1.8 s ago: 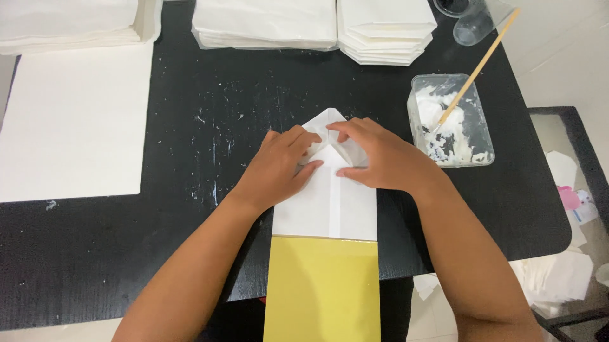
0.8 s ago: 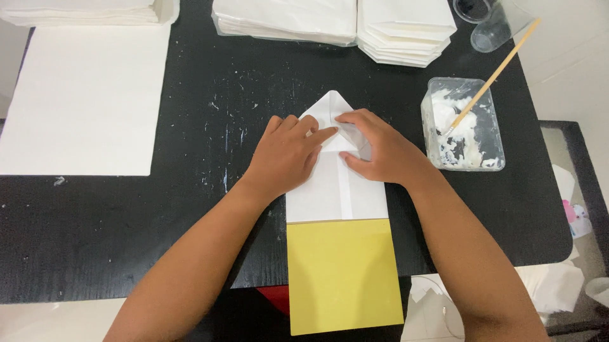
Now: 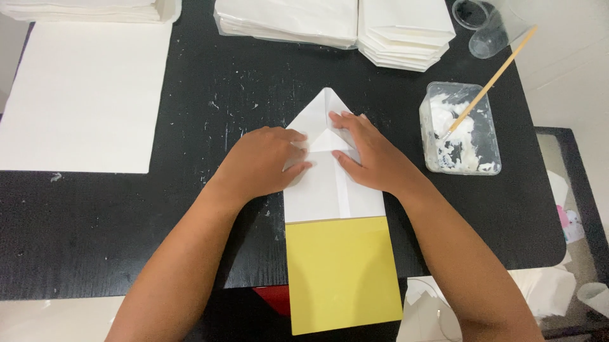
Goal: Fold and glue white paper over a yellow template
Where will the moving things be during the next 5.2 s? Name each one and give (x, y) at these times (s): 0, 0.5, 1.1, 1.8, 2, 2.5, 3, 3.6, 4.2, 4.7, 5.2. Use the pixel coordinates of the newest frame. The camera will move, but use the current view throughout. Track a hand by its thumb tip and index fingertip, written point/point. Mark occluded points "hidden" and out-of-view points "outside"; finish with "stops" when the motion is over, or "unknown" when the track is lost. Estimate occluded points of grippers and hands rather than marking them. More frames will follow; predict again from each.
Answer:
left hand: (305, 163)/(305, 155) (323, 165)/(319, 135) (308, 156)/(309, 143) (302, 156)/(307, 147) (304, 156)/(308, 145) (311, 160)/(315, 135) (302, 161)/(303, 151) (298, 120)/(322, 118) (283, 112)/(346, 129) (287, 115)/(348, 130) (323, 143)/(317, 141)
right hand: (335, 154)/(332, 125) (339, 152)/(331, 137) (339, 148)/(330, 136) (349, 156)/(336, 145) (345, 149)/(338, 147) (339, 152)/(324, 134) (352, 148)/(350, 146) (348, 136)/(345, 127) (354, 131)/(354, 132) (356, 133)/(355, 137) (352, 126)/(351, 128)

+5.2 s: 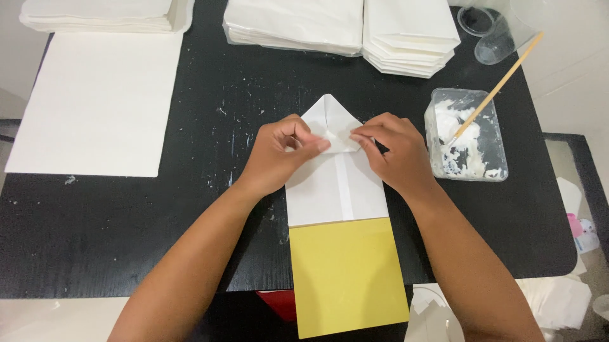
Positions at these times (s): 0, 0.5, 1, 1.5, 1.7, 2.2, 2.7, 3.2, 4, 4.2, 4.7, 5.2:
white paper sleeve on yellow template: (337, 203) (337, 204) (338, 204) (338, 203) (338, 202) (339, 203) (339, 204) (343, 210) (346, 210) (345, 210) (345, 209) (349, 224)
long wooden glue brush: (495, 90) (495, 90) (495, 90) (495, 90) (495, 90) (504, 92) (523, 94) (583, 82) (583, 81) (596, 82) (588, 100) (575, 97)
left hand: (326, 148)/(321, 146) (312, 160)/(314, 152) (325, 164)/(324, 142) (311, 160)/(310, 145) (315, 161)/(324, 140) (317, 165)/(324, 142) (318, 165)/(326, 144) (316, 162)/(330, 146) (322, 165)/(332, 150) (322, 166)/(331, 149) (324, 167)/(329, 149) (340, 187)/(350, 160)
right hand: (356, 133)/(354, 134) (351, 153)/(336, 141) (347, 158)/(333, 145) (422, 108)/(424, 110) (542, 85)/(557, 89) (491, 97)/(489, 98) (514, 103)/(511, 96) (569, 87)/(571, 78) (543, 90)/(537, 86) (553, 93)/(550, 87) (592, 98)/(601, 92) (567, 94)/(580, 86)

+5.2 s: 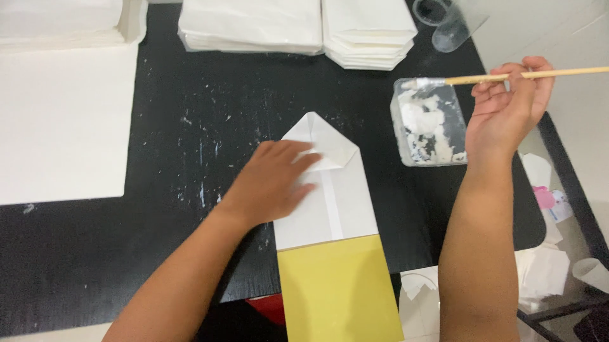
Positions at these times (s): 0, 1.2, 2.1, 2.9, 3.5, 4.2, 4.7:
long wooden glue brush: (521, 75) (376, 97) (382, 94) (396, 87) (412, 94) (403, 95) (397, 93)
left hand: (313, 186)/(320, 157) (346, 200)/(331, 143) (347, 201)/(332, 144) (346, 200)/(332, 144) (347, 200)/(333, 144) (342, 186)/(324, 139) (341, 185)/(323, 140)
right hand: (515, 73)/(526, 64) (331, 115)/(343, 106) (337, 107)/(349, 102) (352, 93)/(369, 93) (368, 86)/(381, 90) (357, 96)/(369, 93) (355, 93)/(364, 90)

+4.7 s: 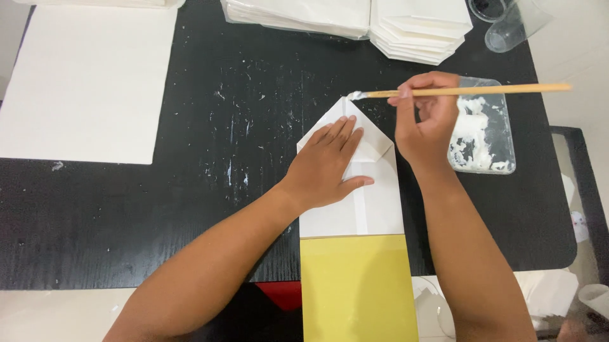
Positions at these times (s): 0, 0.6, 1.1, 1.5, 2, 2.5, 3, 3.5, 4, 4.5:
long wooden glue brush: (460, 91) (471, 93) (471, 88) (478, 86) (487, 89) (486, 87) (490, 91) (488, 89) (484, 84) (467, 90)
left hand: (373, 181)/(359, 132) (373, 181)/(359, 132) (373, 180)/(359, 131) (362, 158)/(355, 129) (360, 163)/(356, 136) stops
right hand: (407, 86)/(417, 84) (413, 89)/(426, 80) (413, 91)/(424, 81) (417, 92)/(428, 81) (423, 91)/(436, 80) (420, 96)/(434, 80) (425, 97)/(439, 80) (424, 96)/(437, 78) (422, 99)/(431, 83) (407, 98)/(415, 82)

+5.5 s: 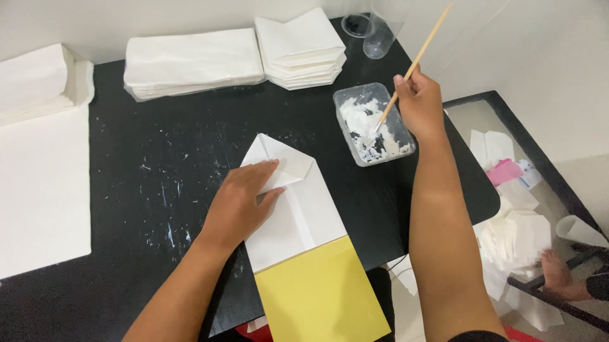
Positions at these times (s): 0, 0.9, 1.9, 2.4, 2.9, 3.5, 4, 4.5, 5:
white paper sleeve on yellow template: (296, 237) (296, 235) (285, 233) (281, 231) (283, 237) stops
long wooden glue brush: (412, 69) (380, 79) (368, 83) stops
left hand: (280, 191)/(277, 164) (272, 184)/(275, 165) (259, 183)/(234, 139) (259, 183)/(234, 131) (259, 185)/(258, 163) (256, 182)/(250, 156) (257, 184)/(253, 169) (254, 183)/(249, 171) (257, 186)/(257, 180)
right hand: (400, 78)/(403, 70) (371, 87)/(380, 70) (271, 180)/(272, 126) (267, 181)/(265, 125) (270, 179)/(266, 161) (266, 179)/(259, 157) (266, 178)/(262, 169) (286, 161)/(270, 162) (283, 172)/(267, 174)

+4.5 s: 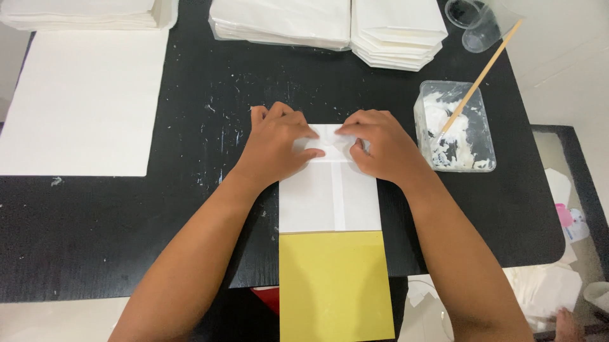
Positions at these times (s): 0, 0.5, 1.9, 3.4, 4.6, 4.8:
left hand: (317, 155)/(316, 141) (318, 158)/(320, 152) (312, 154)/(307, 139) (316, 158)/(313, 130) (304, 157)/(301, 130) (306, 160)/(308, 138)
right hand: (355, 142)/(338, 138) (350, 152)/(332, 149) (356, 143)/(341, 142) (347, 146)/(335, 143) (347, 141)/(343, 131) (334, 155)/(329, 149)

